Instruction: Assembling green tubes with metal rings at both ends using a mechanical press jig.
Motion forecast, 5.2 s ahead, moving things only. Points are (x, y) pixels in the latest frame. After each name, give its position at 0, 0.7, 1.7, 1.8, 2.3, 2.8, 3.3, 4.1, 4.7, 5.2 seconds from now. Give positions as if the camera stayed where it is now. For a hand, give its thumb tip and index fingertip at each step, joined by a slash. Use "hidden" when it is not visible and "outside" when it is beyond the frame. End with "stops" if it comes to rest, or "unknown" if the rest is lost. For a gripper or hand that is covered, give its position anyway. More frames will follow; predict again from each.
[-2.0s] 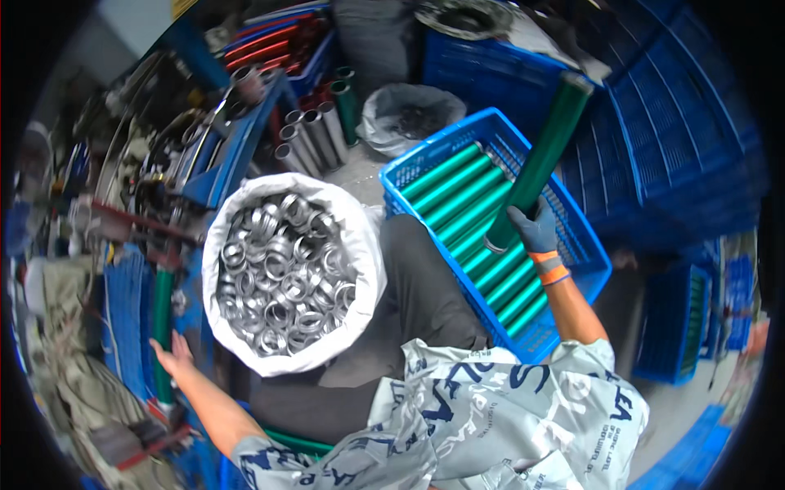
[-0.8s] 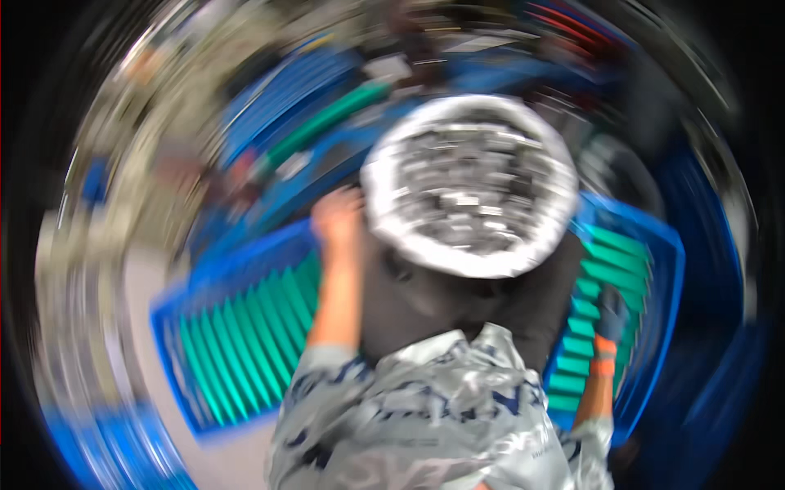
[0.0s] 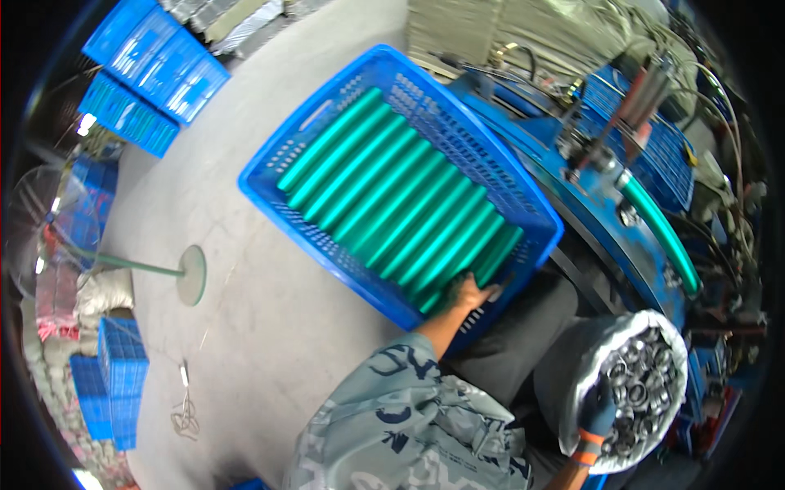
green tube: (472, 272) (607, 325) (602, 393) (599, 392) (593, 391) (589, 383) (627, 342) (607, 368) (599, 359) (600, 358)
metal ring: hidden (629, 413) (629, 441) (630, 442) (629, 434) (624, 426) (707, 232) (604, 295) (582, 284) (586, 288)
metal ring: hidden hidden (597, 468) (599, 466) (598, 456) (596, 445) (626, 437) (627, 432) (620, 418) (624, 418)
left hand: (496, 287)/(471, 276) (575, 341)/(596, 311) (583, 394)/(617, 382) (579, 393)/(616, 380) (577, 391)/(608, 378) (574, 385)/(604, 373) (616, 379)/(627, 339) (609, 356)/(614, 344) (600, 354)/(605, 335) (597, 349)/(606, 333)
right hand: (599, 391)/(608, 377) (635, 432)/(636, 404) (622, 453)/(643, 418) (622, 456)/(642, 421) (624, 446)/(640, 414) (616, 435)/(637, 409) (635, 446)/(630, 427) (625, 436)/(633, 424) (622, 425)/(630, 406) (618, 426)/(634, 403)

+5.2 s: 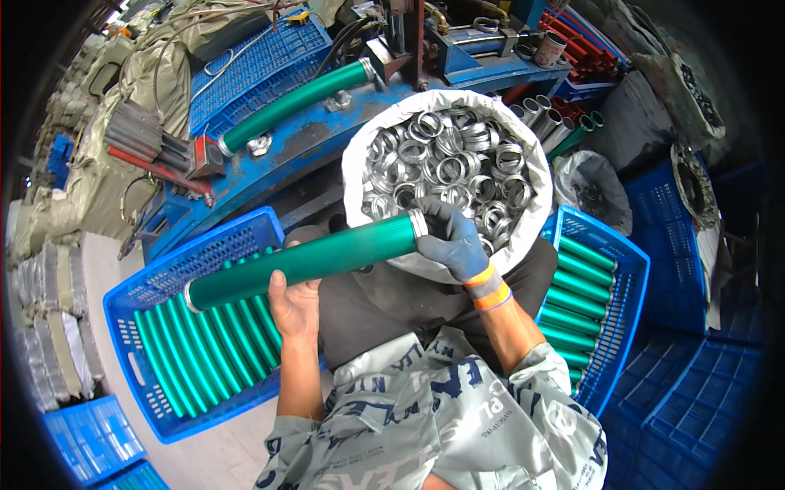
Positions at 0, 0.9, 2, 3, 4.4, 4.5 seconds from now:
green tube: (293, 102) (264, 96) (570, 157) (668, 293) (536, 405) (543, 392)
green tube: (304, 261) (223, 242) (279, 95) (292, 100) stops
metal ring: (190, 296) (161, 318) (197, 146) (219, 145) hidden hidden
metal ring: (418, 227) (277, 166) (364, 56) hidden hidden hidden
left hand: (278, 272)/(281, 249) (203, 271)/(213, 251) (273, 89)/(280, 96) (277, 98)/(283, 101) (247, 255)/(254, 256) (253, 279)/(243, 279)
right hand: (416, 243)/(413, 203) (304, 92)/(313, 66) (534, 230)/(530, 202) (619, 322)/(634, 308) (528, 392)/(530, 391) (556, 363)/(552, 360)

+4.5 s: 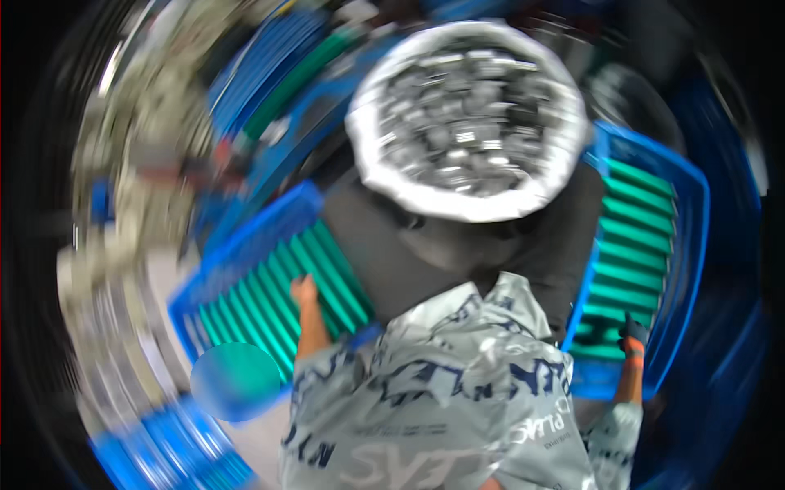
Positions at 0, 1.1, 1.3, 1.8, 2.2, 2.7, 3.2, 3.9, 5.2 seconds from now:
green tube: hidden hidden hidden (261, 325) (282, 261) (364, 195) (368, 222) (368, 230) (348, 231)
metal ring: hidden hidden hidden hidden hidden (485, 140) (468, 144) (459, 163) (245, 283)
left hand: (300, 269)/(291, 271) (234, 361)/(224, 380) (249, 356)/(234, 378) (293, 325)/(264, 338) (306, 290)/(286, 286) (349, 234)/(332, 201) (352, 259)/(342, 216) (359, 261)/(349, 220) (318, 244)/(331, 228)
right hand: (616, 303)/(612, 300) (434, 168)/(427, 147) (431, 171)/(421, 148) (432, 179)/(426, 159) (460, 188)/(463, 175) (516, 123)/(480, 116) (490, 137)/(478, 123) (447, 187)/(450, 127) (438, 205)/(433, 143)

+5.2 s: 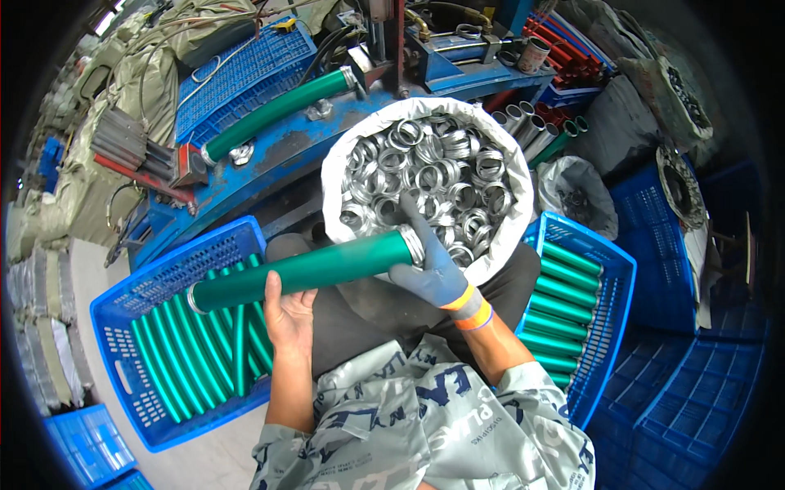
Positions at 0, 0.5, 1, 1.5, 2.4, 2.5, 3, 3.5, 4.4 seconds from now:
green tube: (275, 110) (275, 110) (275, 110) (257, 113) (576, 176) (572, 178) (615, 325) (585, 266) (580, 265)
green tube: (304, 271) (298, 266) (253, 257) (219, 278) (268, 112) stops
green tube: (240, 347) (240, 347) (240, 347) (240, 347) (240, 347) (240, 347) hidden hidden (241, 325)
metal ring: (206, 154) (206, 154) (206, 154) (191, 151) (488, 289) (494, 293) (543, 340) (533, 244) hidden
metal ring: (348, 77) (348, 77) (348, 77) (336, 79) (626, 71) (618, 69) (674, 306) (620, 283) hidden
metal ring: (194, 298) (199, 300) (191, 313) (165, 332) (201, 161) (204, 161) (203, 156) stops
metal ring: (412, 245) (396, 233) (311, 200) (267, 220) (345, 73) (348, 77) hidden hidden (348, 75)
left hand: (271, 275)/(285, 262) (270, 269)/(283, 259) (225, 275)/(247, 257) (214, 291)/(225, 277) (268, 105)/(274, 117) (271, 106)/(276, 117) (265, 102)/(275, 116) (242, 202)/(244, 201) (255, 347)/(229, 342)
right hand: (398, 266)/(404, 204) (379, 245)/(399, 194) (320, 92)/(324, 81) (295, 108)/(288, 77) (546, 247)/(534, 222) (551, 248)/(542, 227) (593, 321)/(593, 322) (561, 256)/(546, 266) (400, 235)/(400, 194)

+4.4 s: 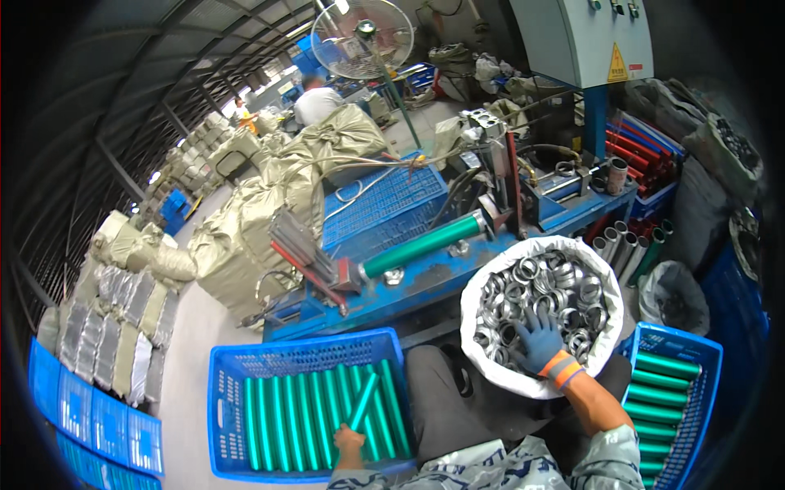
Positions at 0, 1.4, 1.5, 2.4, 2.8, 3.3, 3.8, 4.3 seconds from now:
green tube: (422, 245) (422, 245) (422, 245) (422, 245) (422, 245) (422, 245) (435, 240) (600, 194)
green tube: (359, 414) (461, 381) (460, 380) (441, 359) (437, 357) (407, 345) (386, 337) (426, 267)
metal ring: (363, 272) (363, 272) (363, 272) (363, 272) (363, 272) (363, 272) (377, 264) (552, 303)
metal ring: (480, 222) (480, 222) (480, 222) (480, 222) (480, 222) (480, 222) (494, 217) (618, 56)
metal ring: hidden (539, 352) (539, 351) (331, 339) (332, 363) (319, 369) (306, 366) (340, 292)
metal ring: hidden hidden hidden (543, 336) (527, 341) (485, 312) (451, 306) (503, 239)
left hand: (367, 434)/(342, 425) (444, 397)/(451, 368) (445, 396)/(452, 367) (413, 355)/(426, 343) (412, 357)/(425, 348) (385, 347)/(399, 337) (352, 343)/(370, 334) (408, 267)/(412, 266)
right hand: (519, 353)/(521, 321) (525, 367)/(534, 324) (525, 365)/(535, 323) (552, 326)/(536, 302) (513, 355)/(530, 307) (474, 323)/(485, 281) (456, 228)/(450, 215) (558, 273)/(572, 242)

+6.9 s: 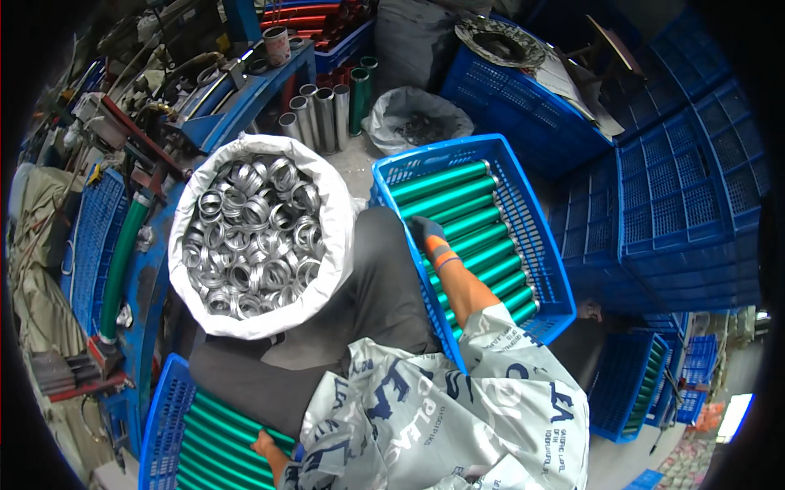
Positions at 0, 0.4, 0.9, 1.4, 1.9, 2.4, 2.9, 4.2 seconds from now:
green tube: hidden hidden (248, 429) (225, 411) (202, 361) (221, 379) (168, 376) (187, 379)
metal ring: hidden hidden hidden hidden (248, 280) (245, 289) (134, 324) (161, 466)
left hand: (262, 428)/(255, 445) (268, 430)/(260, 444) (247, 412)/(247, 428) (241, 419)/(241, 419) (210, 394)/(182, 372) (230, 400)/(202, 368) (211, 412)/(176, 396) (176, 401)/(175, 376)
right hand: (410, 220)/(406, 223) (369, 183)/(361, 168) (268, 259)/(254, 246) (288, 284)/(276, 270) (253, 251)/(228, 255) (242, 312)/(221, 264) (235, 248)/(208, 235) (214, 319)/(195, 262)

